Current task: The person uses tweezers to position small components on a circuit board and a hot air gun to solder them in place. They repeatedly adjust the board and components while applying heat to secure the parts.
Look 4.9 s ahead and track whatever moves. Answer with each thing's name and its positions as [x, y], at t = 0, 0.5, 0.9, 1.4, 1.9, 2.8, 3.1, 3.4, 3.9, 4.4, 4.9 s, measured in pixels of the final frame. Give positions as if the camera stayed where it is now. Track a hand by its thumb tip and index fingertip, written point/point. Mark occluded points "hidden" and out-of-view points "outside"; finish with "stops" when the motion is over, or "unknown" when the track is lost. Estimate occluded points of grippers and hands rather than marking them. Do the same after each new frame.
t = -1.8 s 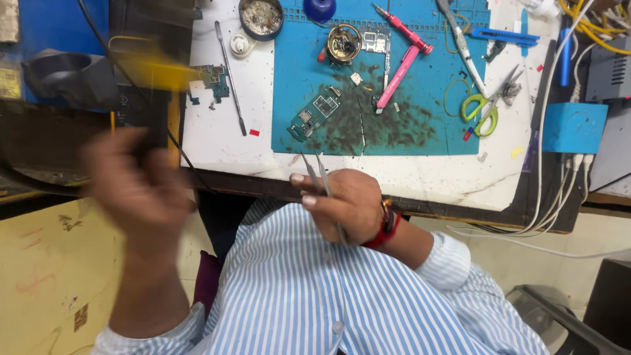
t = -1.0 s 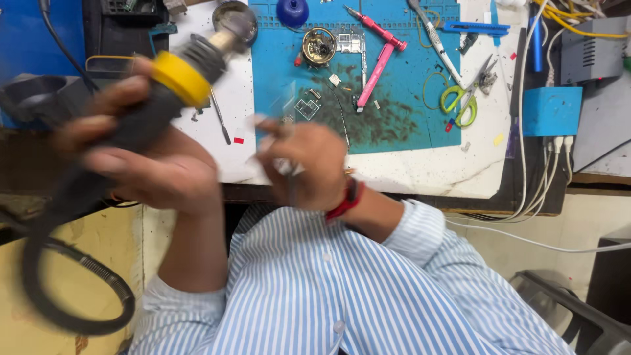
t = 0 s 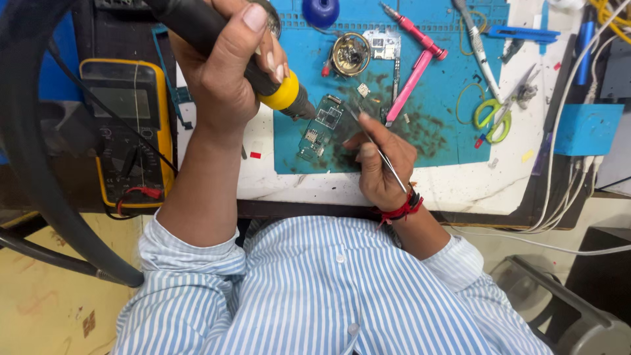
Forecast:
metal tweezers: [377, 148] [370, 135] [376, 142] stops
left hand: [255, 12]/[252, 45] [254, 22]/[254, 36] [253, 26]/[253, 41] [256, 24]/[257, 48] [255, 28]/[256, 45] stops
right hand: [366, 142]/[363, 116] [358, 131]/[363, 117] [358, 132]/[362, 127] [355, 132]/[361, 126] [357, 133]/[361, 127] stops

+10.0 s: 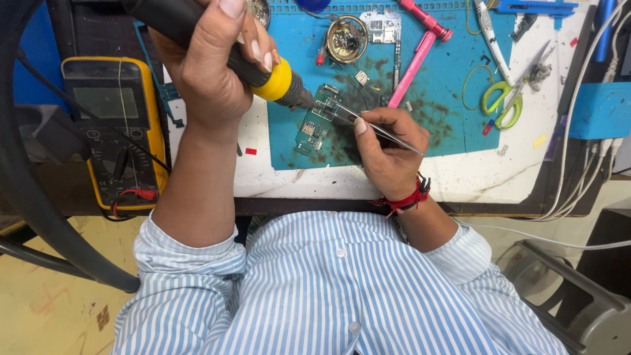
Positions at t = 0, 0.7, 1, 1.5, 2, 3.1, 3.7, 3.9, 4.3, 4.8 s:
black and yellow hot air gun: [231, 53] [229, 52] [228, 52] [229, 53] [229, 53] [240, 57] [229, 65] [213, 139] [117, 150] [11, 163]
left hand: [227, 4]/[239, 24] [227, 7]/[237, 22] [224, 6]/[238, 25] [225, 6]/[239, 26] [224, 7]/[238, 25] [241, 10]/[248, 33] [221, 11]/[231, 37] [174, 94]/[188, 116] outside outside/[66, 172]

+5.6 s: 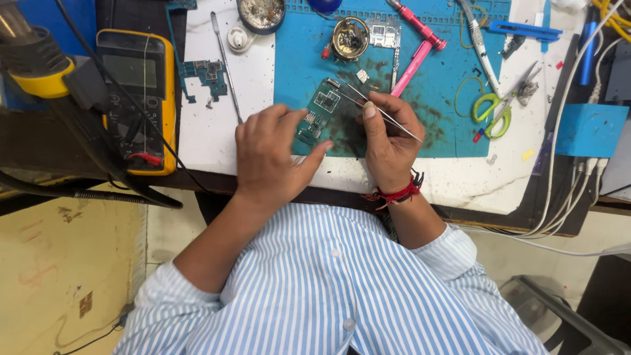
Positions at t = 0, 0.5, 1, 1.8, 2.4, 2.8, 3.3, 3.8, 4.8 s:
metal tweezers: [385, 113] [385, 129] stops
left hand: [323, 146]/[300, 117] [320, 134]/[312, 105] [321, 135]/[309, 108] stops
right hand: [369, 108]/[372, 97] [367, 123]/[375, 111] [364, 121]/[372, 114] stops

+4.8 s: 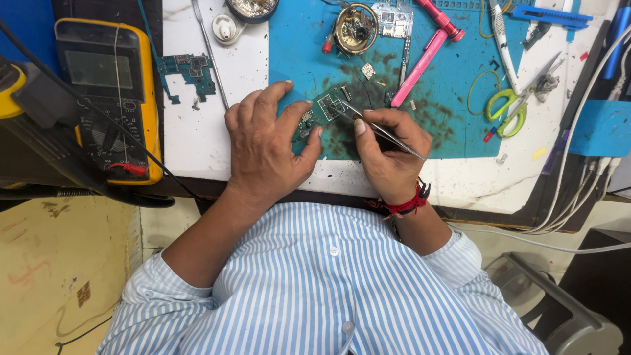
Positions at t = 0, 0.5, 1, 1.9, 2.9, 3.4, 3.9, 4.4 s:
left hand: [317, 134]/[304, 106] [317, 134]/[305, 105] [318, 134]/[304, 106] [300, 131]/[314, 109] [309, 130]/[309, 114] stops
right hand: [362, 121]/[369, 114] [364, 120]/[371, 113] [360, 121]/[368, 115] [380, 123]/[384, 118] [370, 122]/[373, 119] [372, 118]/[376, 115] stops

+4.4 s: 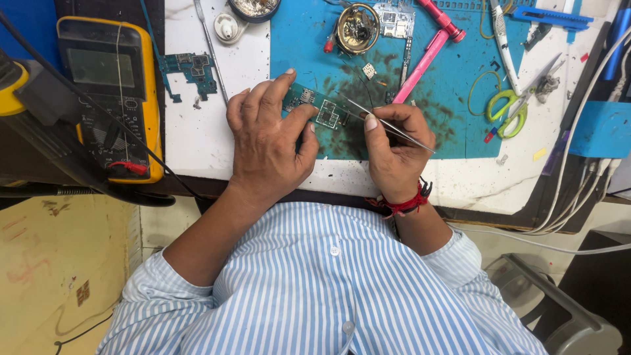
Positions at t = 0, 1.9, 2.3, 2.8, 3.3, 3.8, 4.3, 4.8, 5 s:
metal tweezers: [389, 126] [389, 130] [389, 129] [390, 128] [390, 128] [387, 118] [375, 124] [390, 128] [388, 128]
small green circuit board: [317, 106] [317, 106] [317, 106] [317, 106] [316, 107] [317, 105] [321, 98] [331, 97] [331, 97]
left hand: [311, 128]/[309, 113] [311, 129]/[309, 112] [311, 128]/[309, 113] [310, 129]/[309, 113] [309, 129]/[309, 113] [326, 136]/[305, 110] [330, 138]/[310, 97] [321, 135]/[311, 109] [322, 136]/[313, 111]
right hand: [372, 117]/[378, 113] [371, 120]/[378, 115] [371, 119]/[378, 114] [371, 118]/[377, 115] [371, 118]/[378, 114] [376, 113]/[382, 102] [357, 125]/[361, 105] [373, 119]/[381, 115] [370, 119]/[378, 115]

